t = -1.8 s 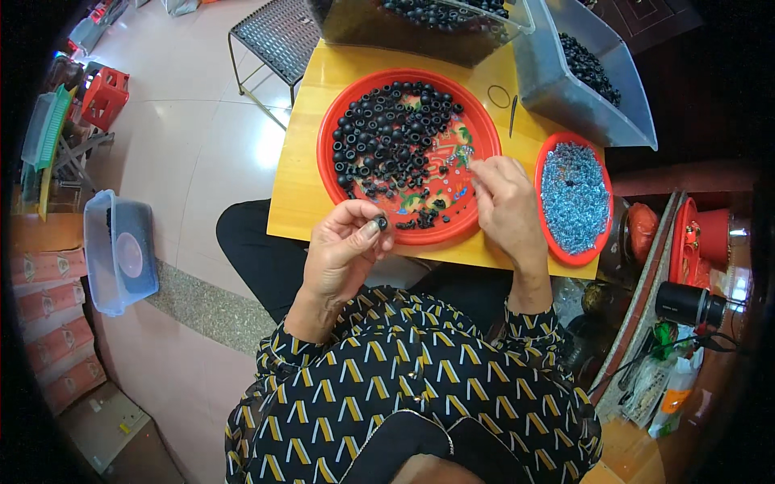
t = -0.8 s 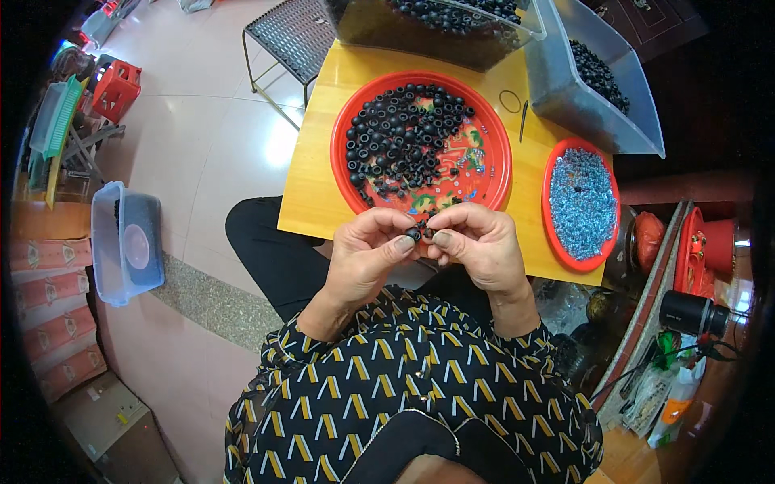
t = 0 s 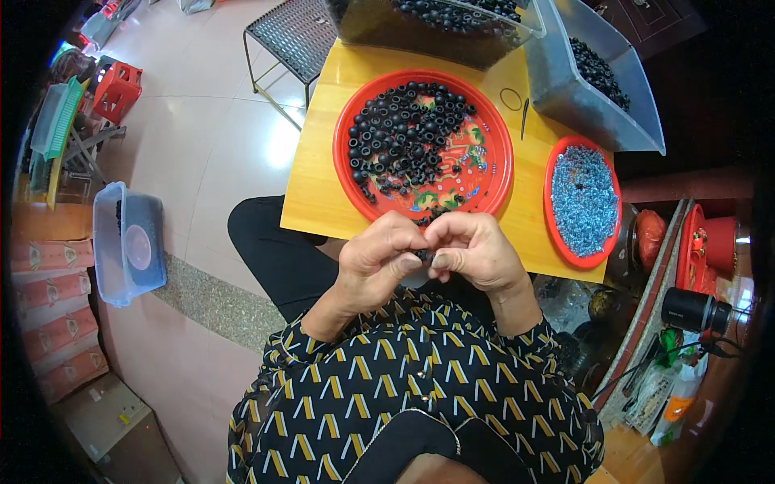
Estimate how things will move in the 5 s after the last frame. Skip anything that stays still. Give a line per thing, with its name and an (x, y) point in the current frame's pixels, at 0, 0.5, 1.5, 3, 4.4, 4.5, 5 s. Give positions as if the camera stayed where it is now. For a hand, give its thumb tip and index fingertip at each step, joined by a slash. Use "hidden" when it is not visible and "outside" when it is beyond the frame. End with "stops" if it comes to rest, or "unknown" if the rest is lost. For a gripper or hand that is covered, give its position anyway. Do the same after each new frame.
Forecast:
black round plastic shell: (421, 257) (430, 273) (424, 248) hidden hidden hidden hidden
left hand: (424, 259)/(424, 245) (437, 282)/(437, 267) (424, 254)/(425, 237) (438, 285)/(438, 266) (433, 142)/(443, 137) (432, 145)/(435, 139) (428, 156)/(427, 150)
right hand: (437, 257)/(426, 243) (439, 276)/(429, 271) (436, 254)/(437, 244) (433, 280)/(423, 271) (488, 162)/(484, 156) (484, 160)/(481, 156) (459, 161)/(461, 154)

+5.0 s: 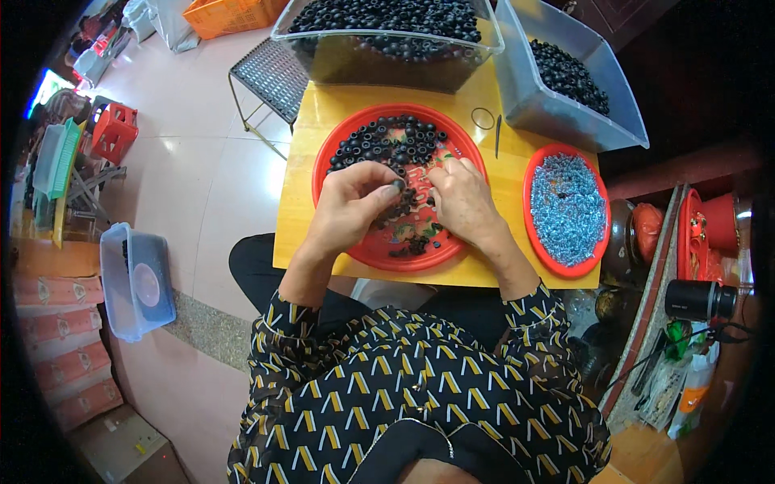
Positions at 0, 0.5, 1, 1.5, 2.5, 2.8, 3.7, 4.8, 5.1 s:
black round plastic shell: (398, 185) (391, 213) (404, 241) (396, 242) (395, 243) (395, 243) (393, 259) (371, 259) (389, 266)
left hand: (398, 191)/(398, 184) (384, 220)/(390, 206) (403, 251)/(402, 233) (396, 253)/(396, 232) (397, 259)/(399, 248) (392, 252)/(390, 240) (387, 263)/(391, 251) (364, 269)/(366, 248) (384, 276)/(385, 255)
right hand: (435, 188)/(436, 181) (430, 208)/(431, 198) (416, 237)/(416, 230) (415, 254)/(408, 245) (409, 251)/(410, 251) (415, 241)/(417, 241) (406, 257)/(400, 252) (406, 231)/(406, 223) (416, 253)/(411, 244)

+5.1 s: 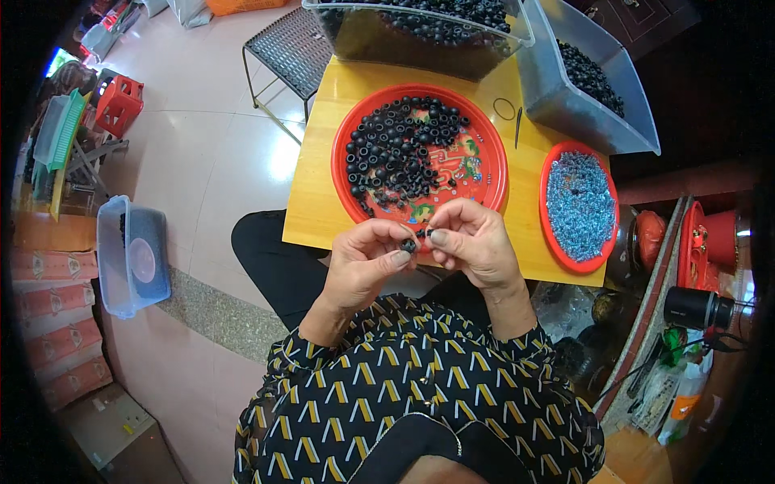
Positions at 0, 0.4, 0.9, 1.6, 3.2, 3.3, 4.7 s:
black round plastic shell: (408, 246) (412, 246) (412, 251) (420, 267) hidden hidden hidden
small black plastic insert: (429, 234) (433, 239) (419, 252) hidden hidden hidden hidden
left hand: (402, 256)/(405, 234) (403, 256)/(409, 232) (410, 261)/(410, 244) (425, 274)/(424, 259) outside outside (400, 225)/(400, 207)
right hand: (437, 233)/(432, 225) (440, 239)/(433, 230) (426, 248)/(423, 247) (432, 262)/(416, 261) (458, 170)/(450, 163) (457, 169)/(447, 160) (431, 194)/(435, 184)

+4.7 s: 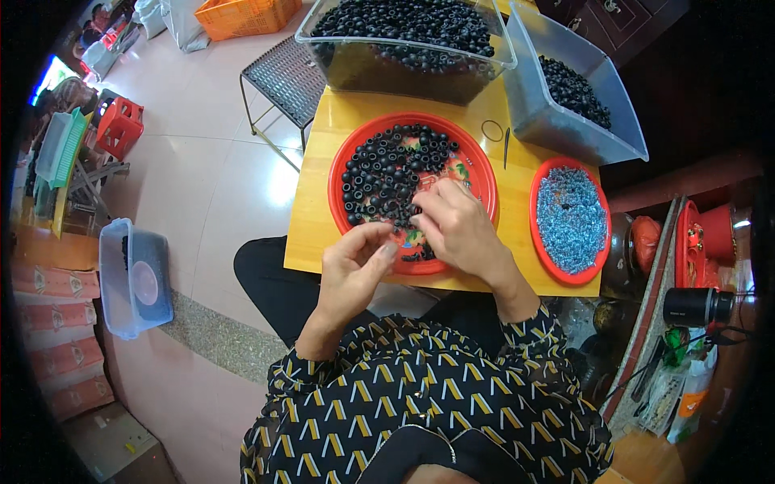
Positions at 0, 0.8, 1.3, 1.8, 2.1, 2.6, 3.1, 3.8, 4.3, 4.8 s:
black round plastic shell: hidden (401, 245) (404, 253) (383, 244) (385, 245) (392, 255) (398, 260) (403, 268) (409, 281) (420, 274)
small black plastic insert: hidden hidden hidden hidden hidden (432, 242) (424, 252) (412, 267) hidden hidden
left hand: (394, 250)/(394, 232) (392, 247)/(401, 230) (402, 260)/(406, 243) (377, 247)/(383, 229) (380, 251)/(385, 232) (387, 263)/(392, 241) (396, 270)/(397, 247) (405, 279)/(403, 261) (410, 292)/(411, 273) (424, 287)/(424, 268)
right hand: (423, 218)/(426, 209) (419, 248)/(418, 237) (411, 268)/(410, 250) (450, 208)/(449, 194) (448, 211)/(447, 203) (437, 242)/(426, 232) (433, 248)/(423, 242) (419, 260)/(414, 265) (419, 275)/(407, 279) (424, 270)/(417, 278)

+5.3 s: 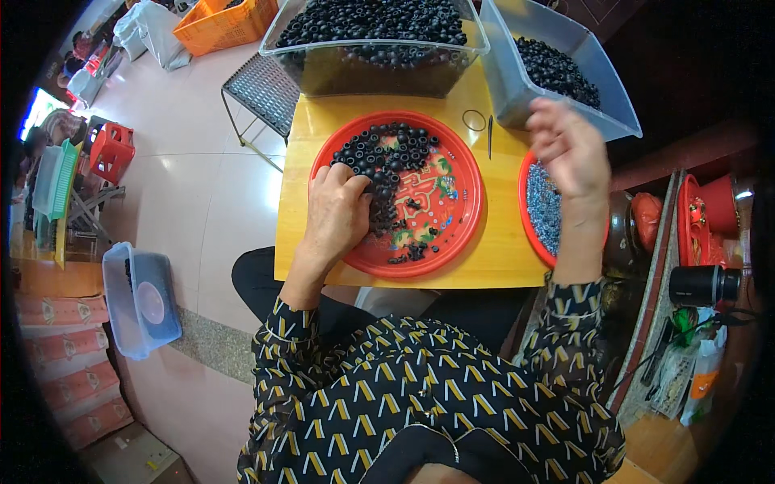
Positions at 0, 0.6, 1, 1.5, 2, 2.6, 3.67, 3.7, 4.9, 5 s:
black round plastic shell: hidden (374, 225) (384, 249) (398, 266) (392, 263) (385, 259) (402, 281) (401, 282) hidden hidden
left hand: (364, 196)/(368, 182) (373, 234)/(375, 215) (378, 260)/(379, 237) (399, 279)/(395, 260) (388, 270)/(388, 259) (372, 261)/(379, 249) (398, 287)/(393, 273) (398, 288)/(395, 275) (399, 289)/(404, 274) (395, 288)/(403, 272)
right hand: (559, 109)/(538, 107) (423, 183)/(424, 180) (415, 231)/(412, 222) (412, 271)/(410, 262) (405, 288)/(393, 261) (427, 212)/(426, 203) (406, 283)/(405, 290) (407, 285)/(405, 292) (411, 290)/(385, 284) (399, 293)/(379, 280)

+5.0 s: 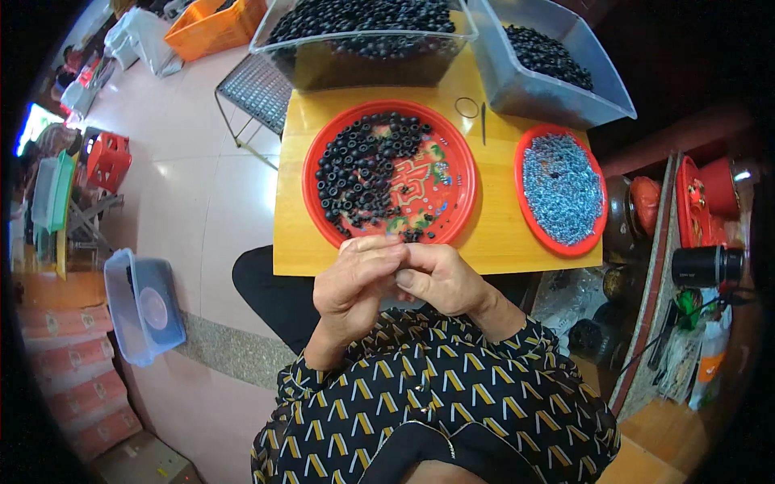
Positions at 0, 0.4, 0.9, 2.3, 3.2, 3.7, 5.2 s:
black round plastic shell: hidden (394, 255) (400, 259) (396, 270) (405, 277) (402, 265) hidden
left hand: (393, 276)/(399, 258) (396, 269)/(388, 253) (396, 266)/(395, 256) (397, 279)/(387, 270) (404, 285)/(395, 278) (404, 273)/(394, 266) unknown
right hand: (396, 279)/(376, 268) (406, 259)/(400, 258) (404, 265)/(405, 260) (412, 266)/(406, 265) (412, 277)/(395, 275) (411, 267)/(401, 269) (466, 245)/(460, 238)

